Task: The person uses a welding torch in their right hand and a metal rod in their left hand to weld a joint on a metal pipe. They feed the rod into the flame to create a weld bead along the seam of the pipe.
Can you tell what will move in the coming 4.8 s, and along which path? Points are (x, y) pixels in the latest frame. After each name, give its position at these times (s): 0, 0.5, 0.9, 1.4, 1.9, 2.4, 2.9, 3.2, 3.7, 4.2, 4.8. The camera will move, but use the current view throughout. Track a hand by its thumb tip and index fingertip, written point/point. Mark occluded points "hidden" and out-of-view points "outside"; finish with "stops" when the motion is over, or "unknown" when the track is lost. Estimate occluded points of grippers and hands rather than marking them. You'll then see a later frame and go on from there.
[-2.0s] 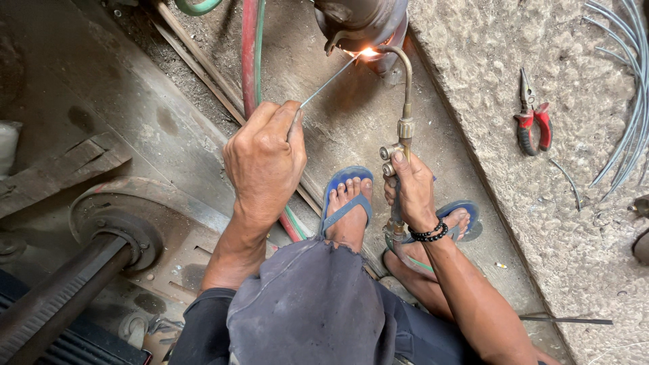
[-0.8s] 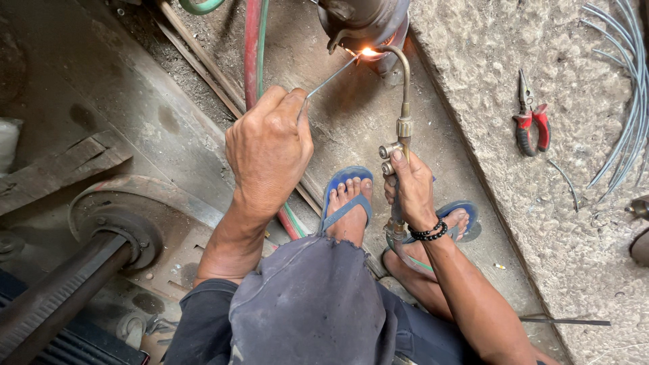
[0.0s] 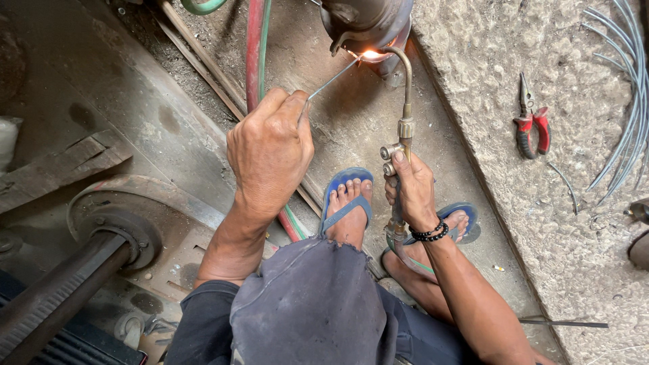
left hand: (303, 108)/(307, 100) (305, 105)/(309, 98) (308, 103)/(312, 96) (308, 106)/(311, 97) (311, 106)/(315, 99) (313, 107)/(316, 98) (312, 106)/(316, 99) (314, 105)/(317, 97) (315, 103)/(317, 97) (293, 115)/(299, 112) (303, 116)/(308, 110)

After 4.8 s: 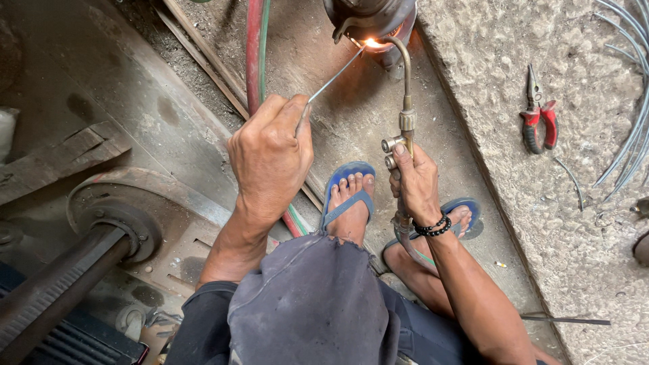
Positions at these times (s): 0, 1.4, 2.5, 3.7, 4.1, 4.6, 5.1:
left hand: (305, 106)/(310, 101) (307, 103)/(312, 94) (308, 95)/(312, 85) (319, 109)/(315, 114) (320, 110)/(317, 110) stops
right hand: (400, 145)/(389, 156) (407, 142)/(399, 161) (406, 140)/(399, 158) (404, 144)/(407, 161) (404, 143)/(407, 160) (405, 143)/(408, 161) (406, 143)/(404, 157)

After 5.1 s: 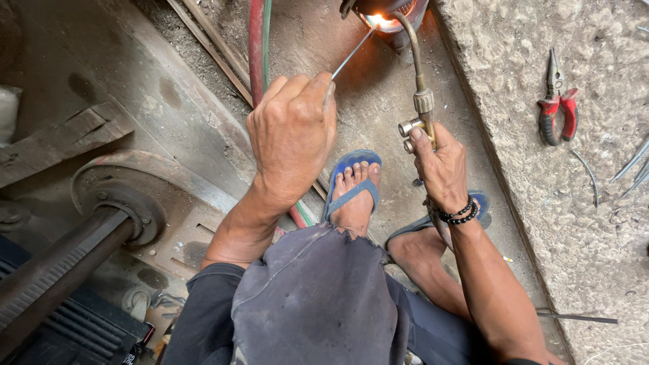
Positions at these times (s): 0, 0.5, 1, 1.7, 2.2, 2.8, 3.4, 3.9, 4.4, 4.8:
brass gas welding torch: (425, 115) (528, 106) (543, 64) (479, 70) (470, 70) (492, 57) (466, 70) stops
thin metal filler rod: (349, 57) (336, 83) (358, 71) (365, 75) (365, 78) (361, 83) (362, 83) (360, 78) (354, 74) (354, 76)
left hand: (327, 87)/(324, 91) (308, 118)/(318, 114) (340, 118)/(343, 110) (347, 126)/(349, 117) (346, 134)/(348, 122) (347, 132)/(347, 124) (347, 132)/(348, 124) (340, 128)/(341, 121) (330, 121)/(333, 113) (329, 120)/(333, 114)
right hand: (415, 129)/(412, 144) (532, 126)/(501, 137) (546, 104)/(540, 120) (474, 93)/(481, 125) (456, 102)/(491, 128) (480, 93)/(502, 122) (454, 104)/(487, 130) (456, 106)/(476, 128) (458, 106)/(474, 130) (459, 105)/(471, 128)

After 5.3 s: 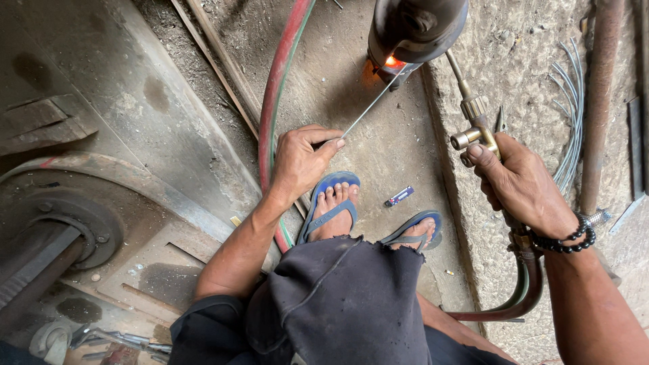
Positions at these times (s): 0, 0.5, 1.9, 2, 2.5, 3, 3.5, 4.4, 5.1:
brass gas welding torch: (479, 122) (479, 122) (478, 123) (478, 123) (478, 124) (478, 124) (477, 123) (497, 129) (482, 129)
thin metal filler rod: (370, 106) (368, 101) (368, 101) (369, 100) (367, 99) (366, 97) (362, 93) (363, 94) (370, 94)
left hand: (342, 142)/(345, 135) (338, 137)/(342, 132) (338, 135)/(342, 130) (339, 134)/(342, 129) (339, 129)/(342, 124) (336, 126)/(340, 120) (334, 119)/(336, 113) (333, 122)/(336, 115) (350, 124)/(349, 116)
right hand: (470, 146)/(475, 167) (471, 147)/(475, 168) (471, 148)/(474, 168) (471, 147)/(475, 167) (474, 150)/(471, 165) (474, 149)/(472, 165) (474, 149)/(478, 169) (500, 149)/(484, 164) (472, 162)/(486, 176)

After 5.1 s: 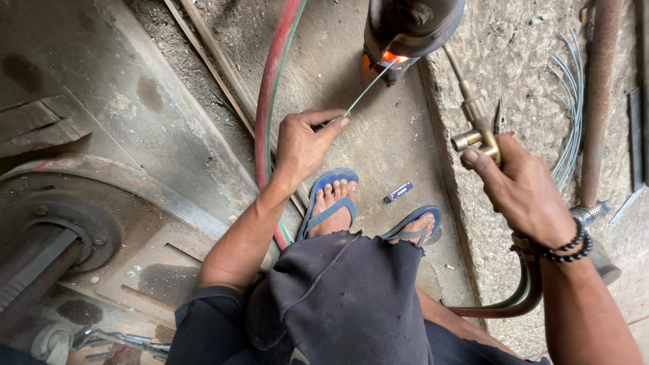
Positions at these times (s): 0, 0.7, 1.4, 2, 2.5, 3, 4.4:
brass gas welding torch: (481, 124) (466, 120) (467, 119) (468, 118) (468, 118) (468, 117) (547, 123)
left hand: (347, 121)/(346, 112) (345, 133)/(343, 127) stops
right hand: (471, 157)/(485, 171) (454, 150)/(474, 167) (457, 149)/(468, 162) (458, 145)/(464, 161) (457, 148)/(466, 162) (458, 146)/(466, 161) (531, 169)/(543, 140)

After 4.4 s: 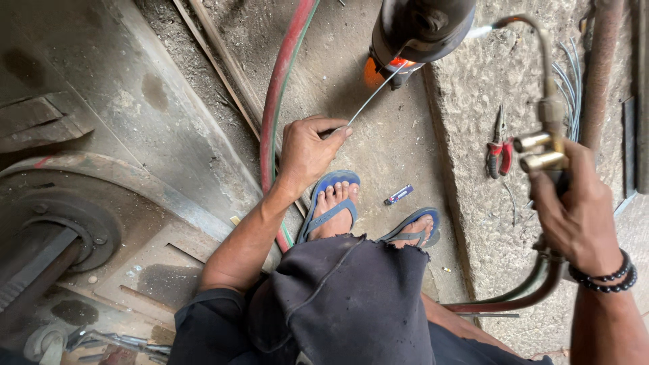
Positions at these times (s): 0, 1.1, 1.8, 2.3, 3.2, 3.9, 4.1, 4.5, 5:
brass gas welding torch: (553, 130) (615, 162) (503, 114) (496, 115) stops
right hand: (537, 174)/(549, 147) (576, 176)/(571, 162) (503, 149)/(518, 153) (495, 151)/(511, 151) (493, 154)/(510, 151) stops

